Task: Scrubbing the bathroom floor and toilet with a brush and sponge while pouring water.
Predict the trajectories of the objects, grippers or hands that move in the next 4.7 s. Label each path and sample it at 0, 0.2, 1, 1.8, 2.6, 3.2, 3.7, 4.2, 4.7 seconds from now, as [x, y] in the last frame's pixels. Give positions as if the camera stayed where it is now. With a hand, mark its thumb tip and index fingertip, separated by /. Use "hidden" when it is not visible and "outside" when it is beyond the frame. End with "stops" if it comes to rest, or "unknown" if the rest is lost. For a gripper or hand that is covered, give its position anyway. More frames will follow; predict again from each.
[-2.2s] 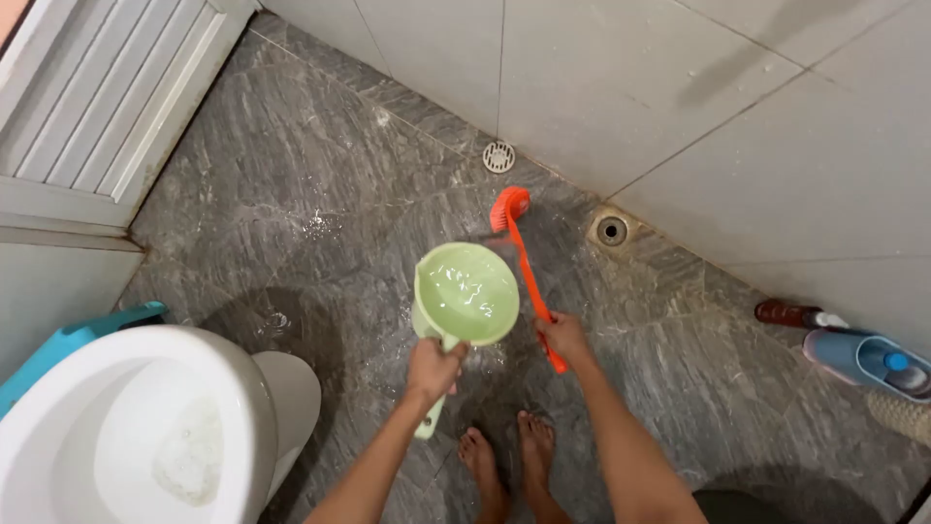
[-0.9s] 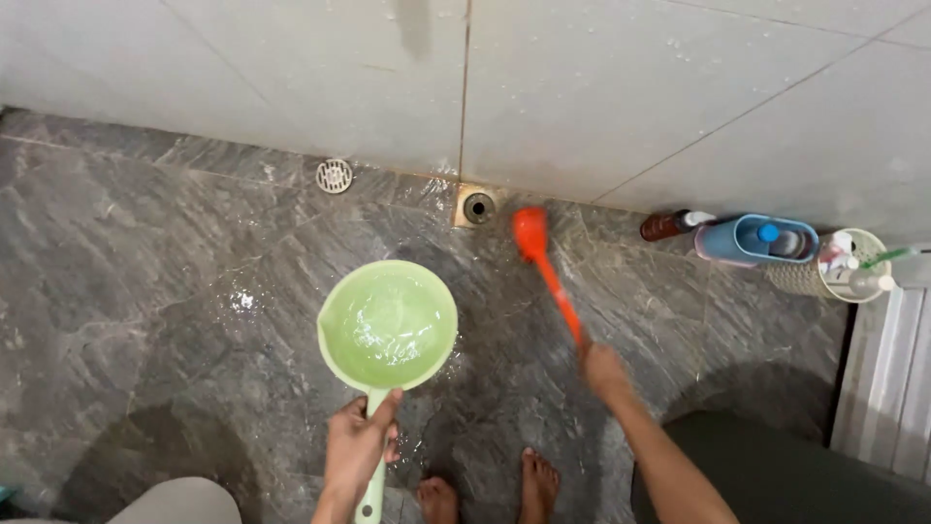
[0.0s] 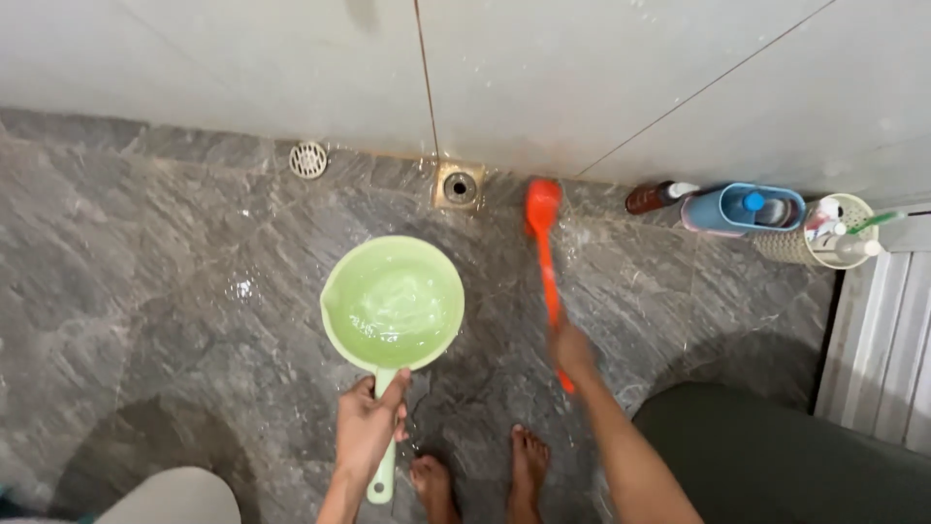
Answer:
light green water dipper: [393, 306] [374, 321] [285, 406] [281, 380] [243, 382] [217, 410] [238, 405] [262, 405] [255, 375]
orange long-handled scrub brush: [548, 272] [536, 296] [437, 190] [445, 186] [296, 195] [396, 215] [479, 270] [463, 243] [511, 208]
left hand: [405, 373]/[404, 394] [390, 386]/[389, 409] [320, 463]/[330, 479] [316, 439]/[326, 450] [281, 439]/[294, 453] [263, 476]/[278, 487] [283, 470]/[295, 484] [296, 471]/[308, 488] [296, 444]/[309, 454]
right hand: [550, 324]/[557, 329] [551, 351]/[560, 330] [484, 231]/[476, 203] [503, 234]/[485, 202] [339, 230]/[351, 228] [439, 266]/[452, 265] [489, 311]/[496, 292] [468, 279]/[479, 280] [557, 240]/[552, 215]

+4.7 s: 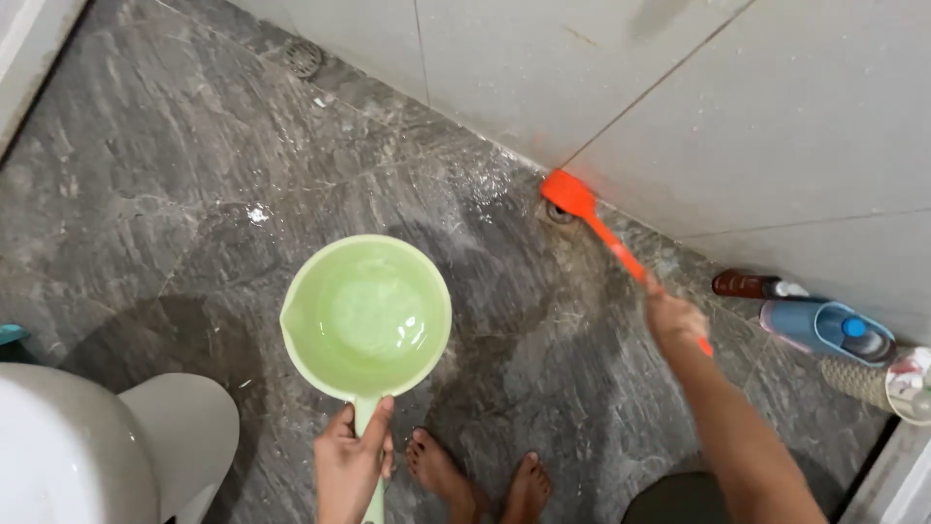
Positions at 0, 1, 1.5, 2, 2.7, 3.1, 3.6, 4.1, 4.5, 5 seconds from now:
light green water dipper: [367, 319] [375, 340] [369, 347] [369, 346] [438, 341] [435, 340] [431, 330] [361, 388] [307, 416] [252, 376]
orange long-handled scrub brush: [617, 247] [565, 291] [549, 298] [586, 343] [606, 369] [625, 375] [636, 331] [508, 283] [438, 256] [363, 271]
left hand: [387, 401]/[392, 415] [397, 426]/[399, 443] [392, 432]/[398, 444] [392, 430]/[395, 445] [448, 427]/[448, 437] [445, 425]/[445, 435] [443, 417]/[445, 432] [388, 463]/[394, 476] [344, 474]/[358, 494] [289, 401]/[305, 423]
right hand: [654, 295]/[654, 270] [569, 337]/[575, 336] [562, 347]/[569, 345] [591, 394]/[604, 373] [600, 415]/[616, 396] [610, 414]/[623, 395] [622, 368]/[625, 373] [512, 325]/[519, 312] [458, 299]/[468, 284] [411, 305]/[411, 282]

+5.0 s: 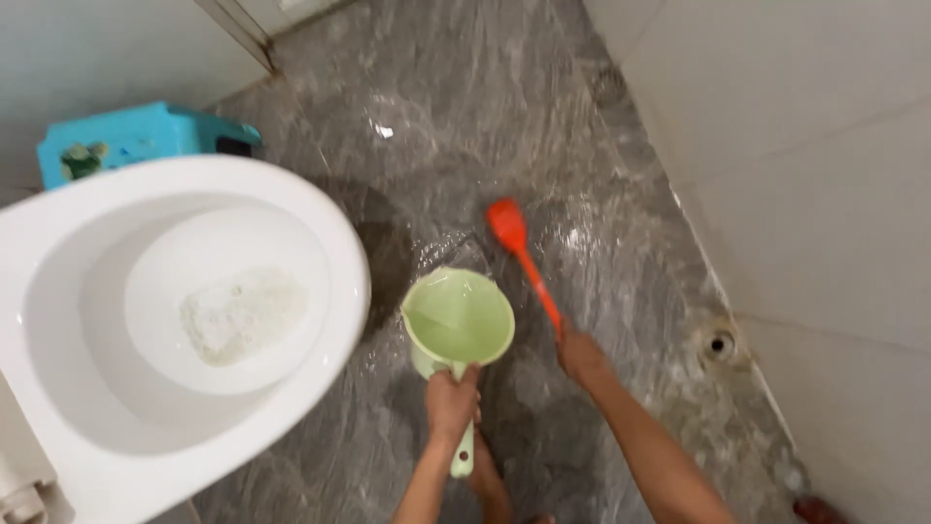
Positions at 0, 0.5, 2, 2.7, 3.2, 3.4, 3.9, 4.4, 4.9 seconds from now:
light green water dipper: [457, 323] [437, 344] [462, 397] [523, 291] [508, 182] [513, 133] [485, 87] [398, 69] outside
orange long-handled scrub brush: [535, 279] [554, 249] [562, 403] [720, 370] [693, 269] [673, 235] [637, 187] [558, 73] [323, 34]
left hand: [476, 364]/[474, 389] [455, 381]/[445, 398] [466, 440]/[461, 452] [529, 355]/[523, 377] [521, 239]/[521, 260] [528, 195]/[527, 218] [499, 145]/[498, 172] [435, 119]/[441, 142] outside/[352, 27]
right hand: [558, 336]/[565, 315] [562, 292]/[569, 281] [577, 493]/[590, 465] [729, 439]/[744, 422] [703, 336]/[708, 324] [678, 320]/[681, 299] [639, 232]/[645, 236] [558, 109]/[567, 120] [440, 103]/[440, 99]

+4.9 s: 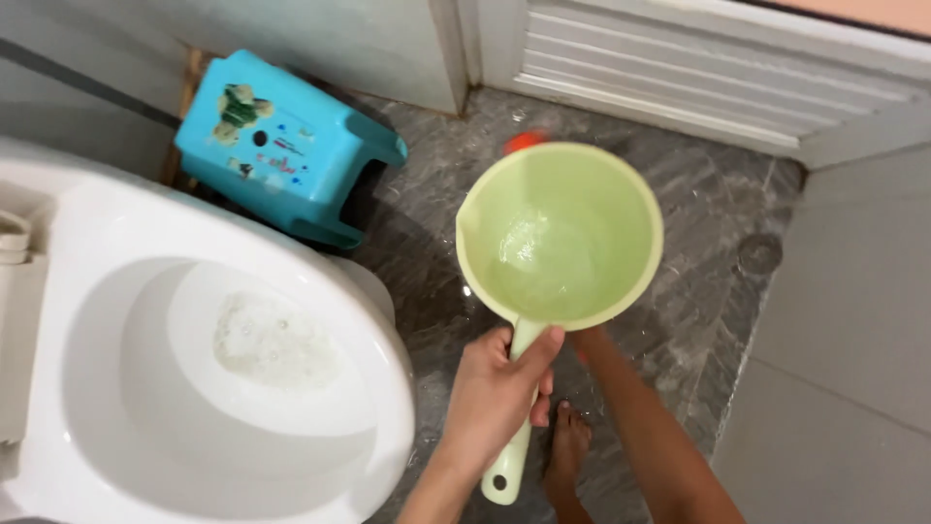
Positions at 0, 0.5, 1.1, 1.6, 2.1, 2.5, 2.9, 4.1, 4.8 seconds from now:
light green water dipper: [559, 239] [357, 117] [372, 129] [353, 131] [365, 156] [397, 148] [452, 162] [674, 473] outside
orange long-handled scrub brush: [527, 143] [477, 292] [521, 238] [506, 251] [500, 322] [485, 347] [615, 359] [553, 376] [638, 412]
left hand: [559, 329]/[551, 362] [368, 240]/[380, 280] [374, 246]/[383, 287] [366, 250]/[372, 291] [373, 267]/[380, 304] [397, 282]/[397, 325] [437, 300]/[425, 346] outside outside
right hand: [573, 287]/[576, 275] [521, 322]/[507, 297] [526, 272]/[536, 278] [536, 301]/[540, 280] [560, 392]/[554, 351] [541, 406]/[539, 380] [567, 418]/[573, 416] [536, 432]/[537, 436] [587, 463]/[582, 465]

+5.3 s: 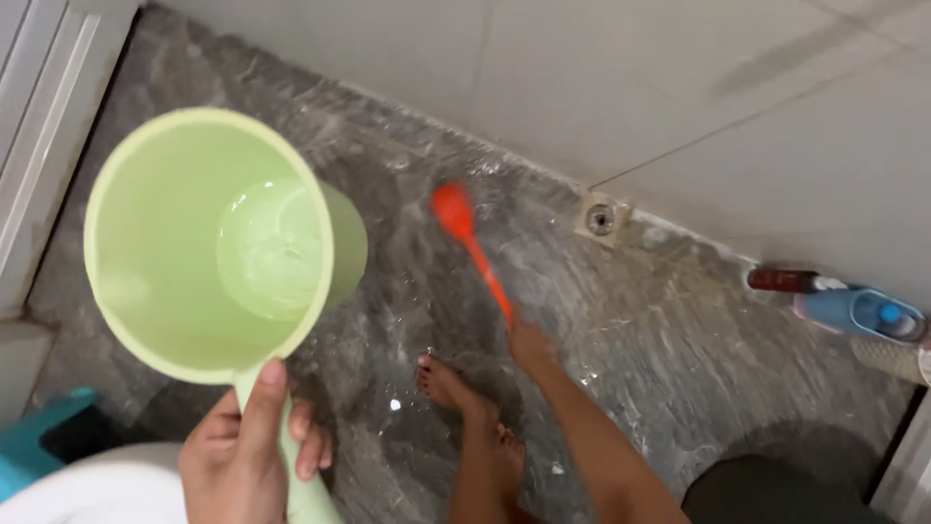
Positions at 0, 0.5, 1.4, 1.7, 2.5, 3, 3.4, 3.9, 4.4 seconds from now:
light green water dipper: [218, 249] [360, 245] [397, 233] [437, 236] [537, 248] [589, 334] [643, 357] [699, 337] [692, 320]
orange long-handled scrub brush: [483, 265] [560, 322] [623, 319] [636, 380] [630, 392] [628, 437] [726, 407] [657, 393] [707, 383]
left hand: [276, 370]/[301, 389] [386, 368]/[402, 370] [403, 355]/[414, 346] [443, 351]/[450, 352] [523, 354]/[523, 347] [561, 407]/[542, 413] [619, 419]/[595, 425] [675, 401]/[649, 409] [669, 379]/[641, 389]
right hand: [510, 322]/[524, 313] [585, 396]/[598, 373] [615, 366]/[625, 364] [621, 427]/[642, 414] [620, 459]/[640, 443] [612, 490]/[629, 482] [687, 424]/[675, 432] [630, 438]/[649, 436] [680, 421]/[692, 417]

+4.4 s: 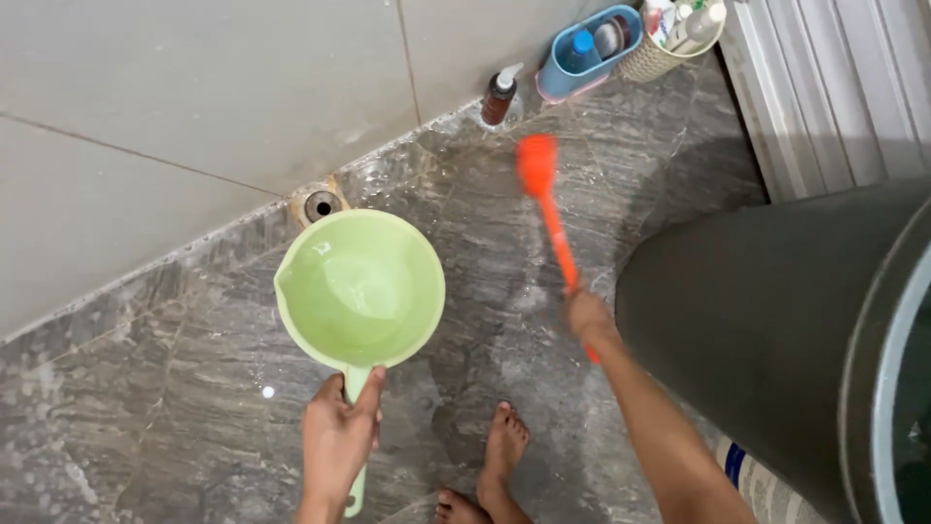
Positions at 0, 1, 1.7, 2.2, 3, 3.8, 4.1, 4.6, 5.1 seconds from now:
light green water dipper: [361, 291] outside outside outside outside outside outside outside outside
orange long-handled scrub brush: [556, 236] [407, 404] [437, 365] outside [444, 416] [416, 361] [444, 497] [433, 507] [456, 374]
left hand: [379, 371]/[372, 398] outside outside outside outside outside outside outside outside
right hand: [562, 290]/[573, 273] [471, 433]/[465, 405] [479, 391]/[477, 363] outside [481, 431]/[493, 408] [468, 418]/[472, 407] [488, 506]/[479, 461] [470, 495]/[473, 456] [525, 359]/[495, 351]

